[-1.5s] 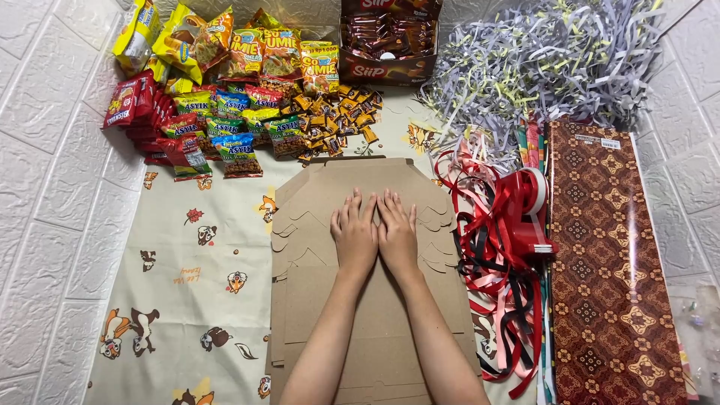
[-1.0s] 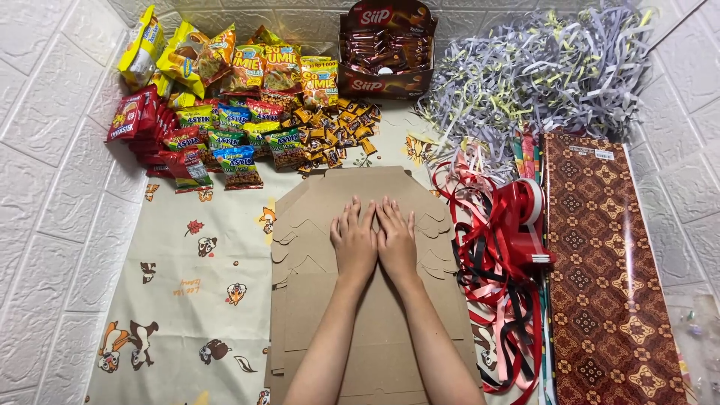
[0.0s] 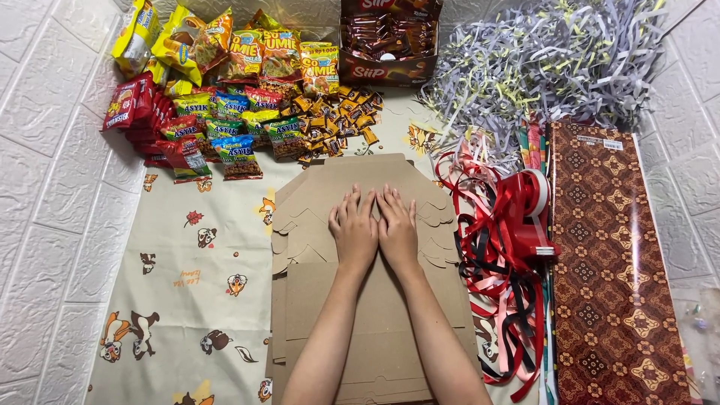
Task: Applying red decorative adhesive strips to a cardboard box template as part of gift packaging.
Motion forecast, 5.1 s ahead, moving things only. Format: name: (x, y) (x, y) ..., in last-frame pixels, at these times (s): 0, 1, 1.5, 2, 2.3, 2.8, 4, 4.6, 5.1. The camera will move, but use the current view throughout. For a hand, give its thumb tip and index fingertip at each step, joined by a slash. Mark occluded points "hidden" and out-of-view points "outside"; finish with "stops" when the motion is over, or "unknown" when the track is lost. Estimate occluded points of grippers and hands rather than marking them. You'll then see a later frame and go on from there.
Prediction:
brown cardboard box template with red patterned underside: (369, 259) (369, 259) (369, 259) (369, 259) (368, 264) (367, 263) (370, 256) (366, 261) (353, 267)
left hand: (370, 219)/(373, 194) (367, 218)/(371, 196) (341, 221)/(348, 206) (296, 240)/(262, 229) (281, 229)/(268, 232) (273, 234)/(273, 234) (298, 209)/(269, 190) (301, 222)/(297, 223) (242, 251)/(241, 246)
right hand: (383, 219)/(375, 194) (408, 219)/(396, 201) (432, 286)/(433, 271) (433, 288)/(456, 261) (436, 285)/(454, 262) (439, 265)/(445, 250) (445, 189)/(447, 181) (420, 229)/(446, 190) (434, 224)/(443, 196)

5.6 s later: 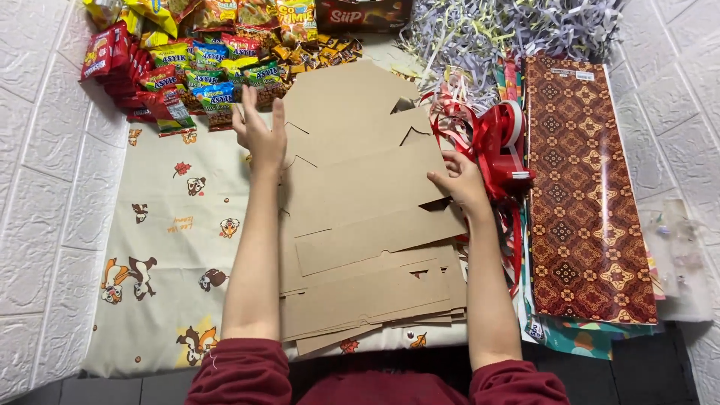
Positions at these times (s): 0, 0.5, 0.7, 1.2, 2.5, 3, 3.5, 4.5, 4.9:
brown cardboard box template with red patterned underside: (358, 161) (353, 147) (349, 143) stops
left hand: (278, 99)/(246, 85) (389, 189)/(384, 162) (383, 185)/(380, 158) (382, 184)/(379, 156) (397, 203)/(380, 155) (398, 207)/(381, 155) stops
right hand: (432, 174)/(443, 153) (445, 175)/(449, 170) (442, 190)/(446, 186) (422, 216)/(435, 207) (387, 227)/(396, 209) (406, 215)/(411, 203) (404, 215)/(410, 199) (407, 215)/(407, 201) (410, 226)/(409, 208)

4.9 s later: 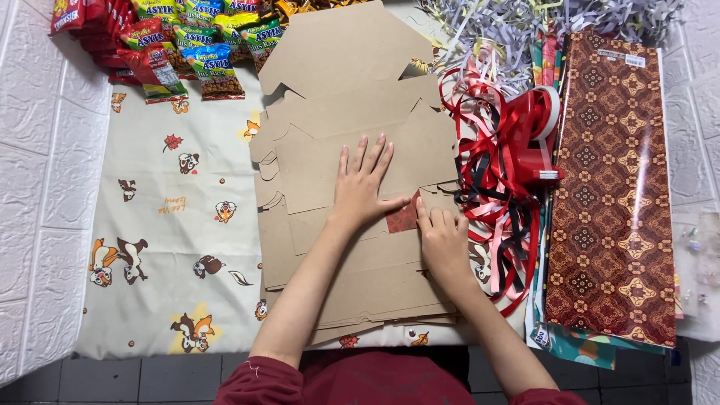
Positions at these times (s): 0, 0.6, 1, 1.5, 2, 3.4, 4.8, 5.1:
right hand: (420, 223)/(420, 203) (424, 235)/(422, 215) (426, 242)/(424, 221) (426, 245)/(425, 228) (373, 244)/(371, 228) (350, 240)/(355, 243) (348, 238)/(355, 243) (342, 243)/(342, 241)

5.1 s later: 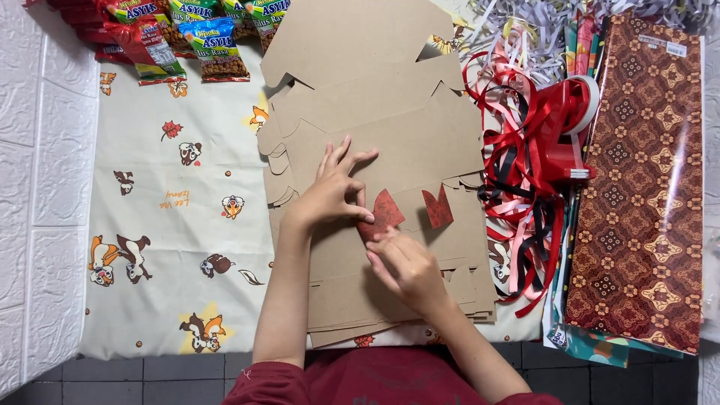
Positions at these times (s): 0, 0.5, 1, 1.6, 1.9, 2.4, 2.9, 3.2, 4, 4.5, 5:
brown cardboard box template with red patterned underside: (372, 114) (370, 114) (370, 115) (368, 117) (368, 118) (367, 118) (374, 128) stops
left hand: (376, 227)/(362, 211) (355, 187)/(371, 173) (363, 215)/(377, 173) (361, 218)/(375, 165) (360, 215)/(375, 163) (362, 218)/(375, 166) (369, 188)/(374, 169) (353, 170)/(365, 168) (354, 171)/(365, 171) (356, 169)/(366, 169) (365, 184)/(370, 158)
right hand: (368, 251)/(368, 250) (380, 249)/(358, 231) (376, 252)/(358, 238) (363, 235)/(353, 226) (371, 248)/(351, 227) (374, 268)/(355, 243) (374, 261)/(359, 246) (375, 247)/(353, 227) (368, 243)/(353, 226) (366, 243)/(354, 228) (441, 248)/(408, 247)

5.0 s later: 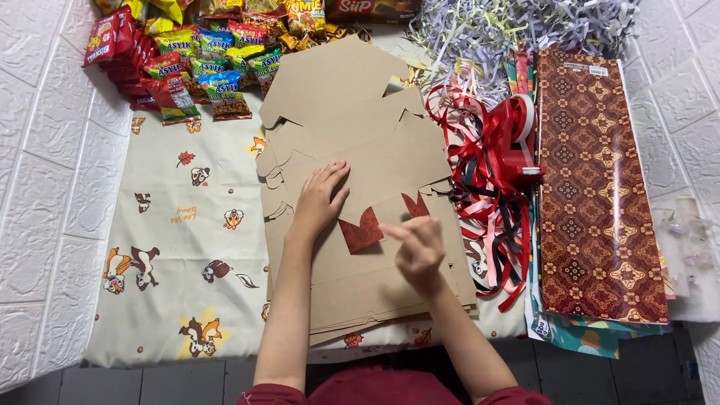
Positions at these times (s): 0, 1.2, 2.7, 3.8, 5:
left hand: (347, 189)/(349, 167) (388, 193)/(387, 163) (383, 187)/(392, 161) stops
right hand: (410, 230)/(381, 229) (413, 183)/(424, 154) (418, 185)/(430, 157) (420, 187)/(402, 180) (422, 194)/(401, 171)

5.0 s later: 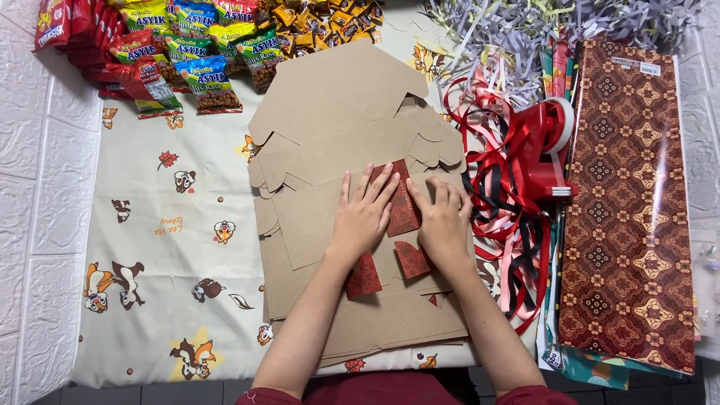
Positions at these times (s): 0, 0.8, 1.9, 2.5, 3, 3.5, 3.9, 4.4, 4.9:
right hand: (433, 212)/(411, 184) (425, 199)/(407, 166) (424, 203)/(402, 163) (422, 202)/(402, 166) (418, 195)/(404, 167) (417, 195)/(399, 175) (433, 222)/(411, 207) (441, 239)/(416, 216) (436, 232)/(415, 220)

